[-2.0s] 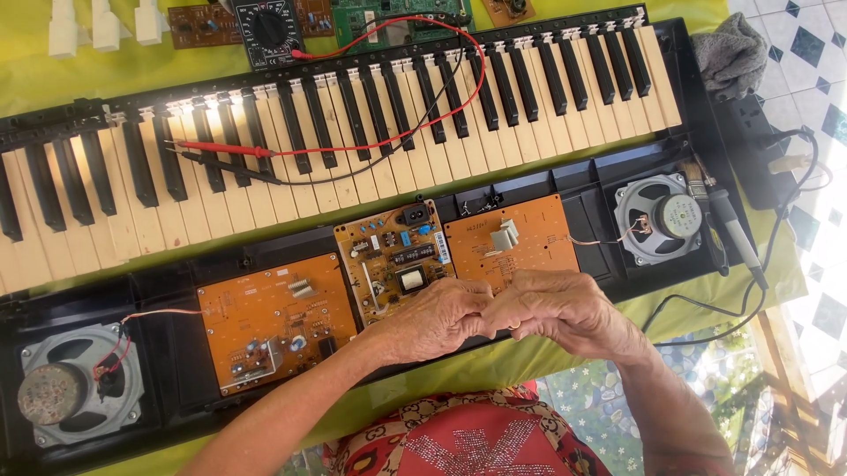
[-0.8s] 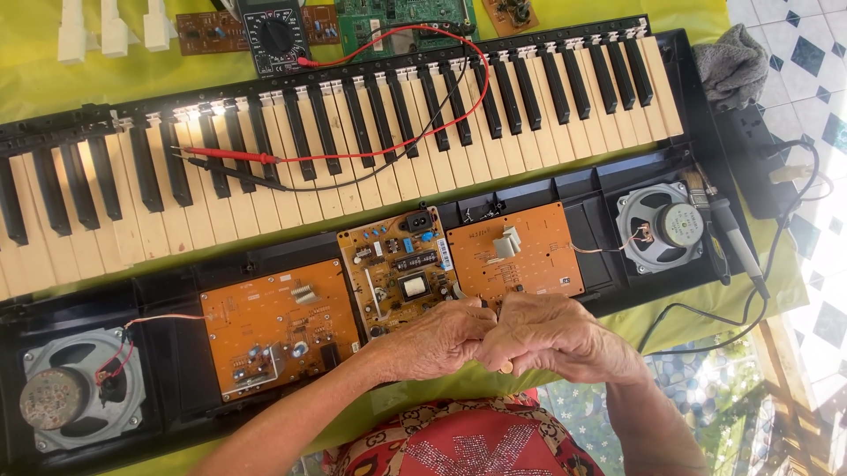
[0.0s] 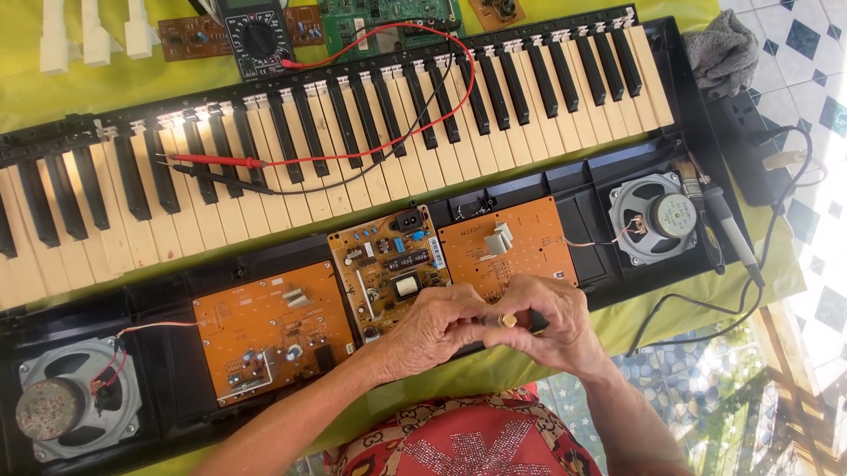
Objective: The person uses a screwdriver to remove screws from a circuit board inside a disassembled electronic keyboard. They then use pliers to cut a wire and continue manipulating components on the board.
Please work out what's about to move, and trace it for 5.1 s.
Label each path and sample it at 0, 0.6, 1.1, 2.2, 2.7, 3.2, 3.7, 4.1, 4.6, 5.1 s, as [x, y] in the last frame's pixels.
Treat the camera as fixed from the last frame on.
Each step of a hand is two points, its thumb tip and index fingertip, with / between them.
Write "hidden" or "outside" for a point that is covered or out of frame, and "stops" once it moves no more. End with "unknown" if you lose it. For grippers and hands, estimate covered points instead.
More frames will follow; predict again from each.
screwdriver with brass end cap: [499, 320] [511, 333] [527, 332] [519, 357] [514, 359] [513, 344] [510, 344] [504, 342] [601, 264] [633, 250]
left hand: [493, 334]/[497, 324] [467, 311]/[476, 295] [459, 315]/[465, 310] [479, 327]/[483, 330] [485, 328]/[482, 333] [436, 260]/[448, 219] [443, 270]/[447, 238] [445, 269]/[449, 238] [443, 274]/[448, 244] [448, 286]/[456, 260]
right hand: [485, 339]/[503, 316] [502, 358]/[508, 333] [515, 347]/[511, 336] [523, 364]/[492, 347] [497, 366]/[505, 350] [504, 360]/[516, 347] [504, 361]/[512, 348] [497, 364]/[503, 346] [597, 274]/[612, 261] [660, 248]/[666, 242]

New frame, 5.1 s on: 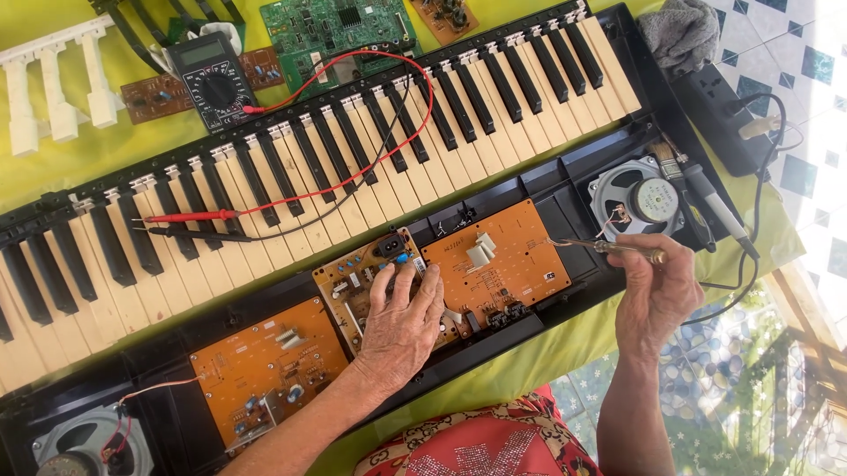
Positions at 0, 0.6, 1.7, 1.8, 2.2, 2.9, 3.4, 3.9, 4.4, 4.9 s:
screwdriver with brass end cap: [609, 249] [597, 237] [609, 261] [626, 259] [548, 262] [533, 252] [501, 224] [501, 225] [497, 226] [485, 228]
left hand: [435, 306]/[438, 280] [437, 313]/[440, 283] [435, 321]/[444, 284] [437, 321]/[444, 282] [440, 326]/[446, 284] [439, 324]/[447, 285] [448, 323]/[447, 285] stops
right hand: [634, 245]/[640, 237] [613, 230]/[614, 222] [626, 276]/[635, 264] [649, 274]/[655, 264] [464, 274]/[474, 239] [451, 270]/[463, 231] [439, 231]/[452, 222] [447, 233]/[456, 225] [447, 231]/[446, 232] [442, 245]/[450, 247]

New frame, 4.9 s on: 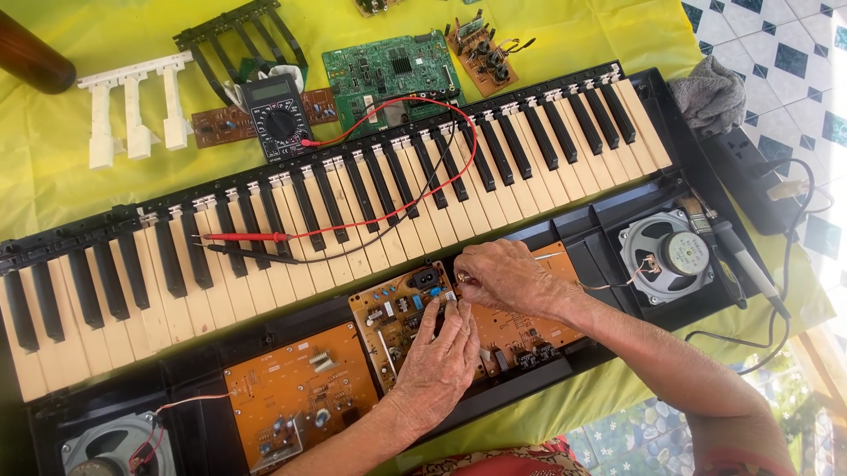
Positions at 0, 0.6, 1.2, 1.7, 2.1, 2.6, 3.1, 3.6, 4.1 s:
right hand: [471, 279]/[479, 282] [455, 285]/[466, 275] [464, 274]/[462, 275] [452, 281]/[457, 270] [462, 283]/[457, 278] [464, 270]/[466, 275] [478, 275]/[474, 272] [469, 276]/[474, 268] [465, 279]/[476, 269]

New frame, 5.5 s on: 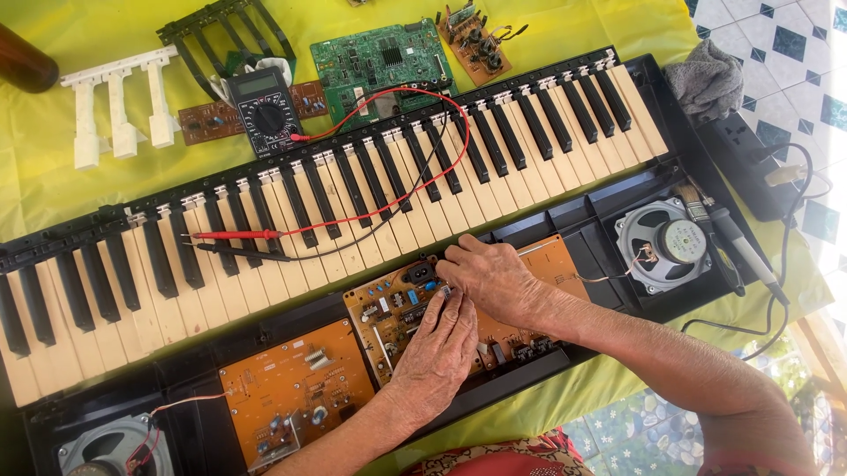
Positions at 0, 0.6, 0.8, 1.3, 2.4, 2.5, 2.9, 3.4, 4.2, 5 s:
screwdriver with brass end cap: [503, 258] [509, 265] [508, 265] [507, 263] [503, 271] [502, 271] [501, 267] [505, 267] [502, 264] [564, 252]
left hand: [472, 347]/[477, 309] [467, 345]/[474, 314] [468, 346]/[476, 314] [468, 342]/[474, 313] [464, 342]/[473, 319] [464, 342]/[474, 316] [467, 344]/[476, 315] [469, 343]/[480, 314] [468, 346]/[475, 331] [474, 347]/[479, 324]
right hand: [474, 272]/[454, 275] [461, 275]/[458, 274] [459, 276]/[458, 273] [457, 280]/[460, 267] [447, 275]/[454, 266] [450, 274]/[455, 264] [451, 271]/[455, 260] [450, 268]/[454, 261] [452, 258]/[466, 266] [526, 255]/[525, 264]

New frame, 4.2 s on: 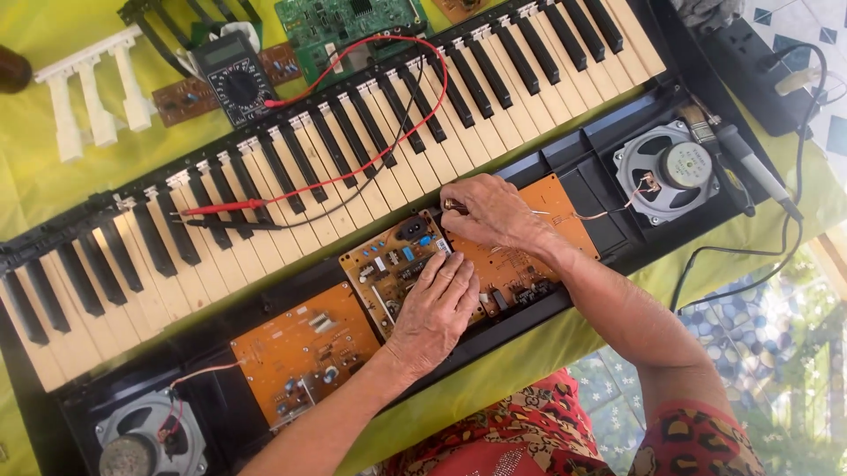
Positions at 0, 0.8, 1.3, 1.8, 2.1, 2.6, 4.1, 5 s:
screwdriver with brass end cap: [498, 210] [558, 187] [552, 212] [550, 212] [548, 198] [543, 199] [547, 179] [618, 180]
left hand: [470, 296]/[475, 280] [475, 295]/[478, 272] [479, 294]/[478, 268] [478, 292]/[478, 268] [477, 292]/[480, 270] [477, 295]/[481, 271] [475, 297]/[485, 272] [500, 291]/[495, 259]
right hand: [445, 210]/[461, 217] [519, 196]/[518, 206] [488, 215]/[487, 214] [492, 223]/[501, 220] [482, 213]/[497, 206] [481, 207]/[499, 209] [517, 198]/[493, 199] [599, 186]/[603, 174]

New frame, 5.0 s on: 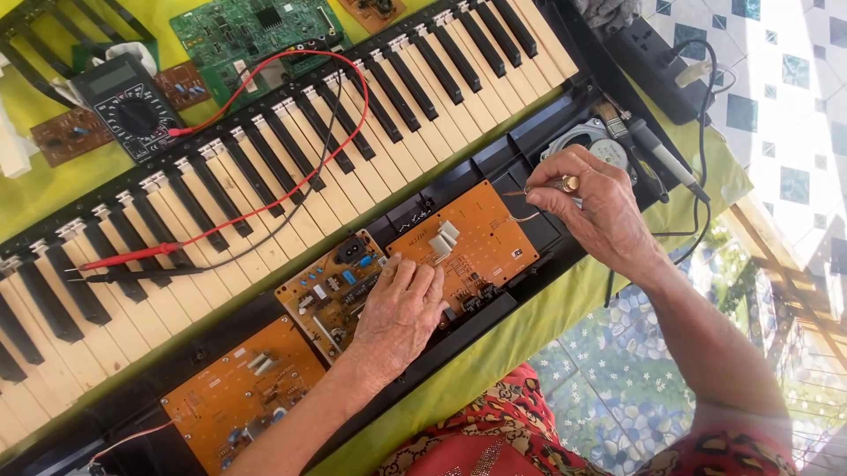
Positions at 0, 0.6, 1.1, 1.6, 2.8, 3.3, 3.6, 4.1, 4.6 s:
screwdriver with brass end cap: [543, 189] [562, 203] [572, 209] [576, 217] [583, 212] [570, 215] [563, 224] [562, 224] [551, 234]
left hand: [448, 303]/[440, 272] [445, 307]/[438, 276] [442, 312]/[442, 269] [443, 313]/[441, 271] [445, 313]/[440, 278] [444, 314]/[452, 277] [432, 308]/[453, 279] [431, 320]/[440, 294] [418, 326]/[441, 298]
right hand: [525, 196]/[528, 183] [560, 188]/[561, 194] [577, 201]/[571, 205] [575, 212]/[577, 213] [601, 191]/[586, 201] [576, 202]/[569, 206] [555, 218]/[558, 222] [560, 215]/[560, 219] [538, 233]/[547, 228]

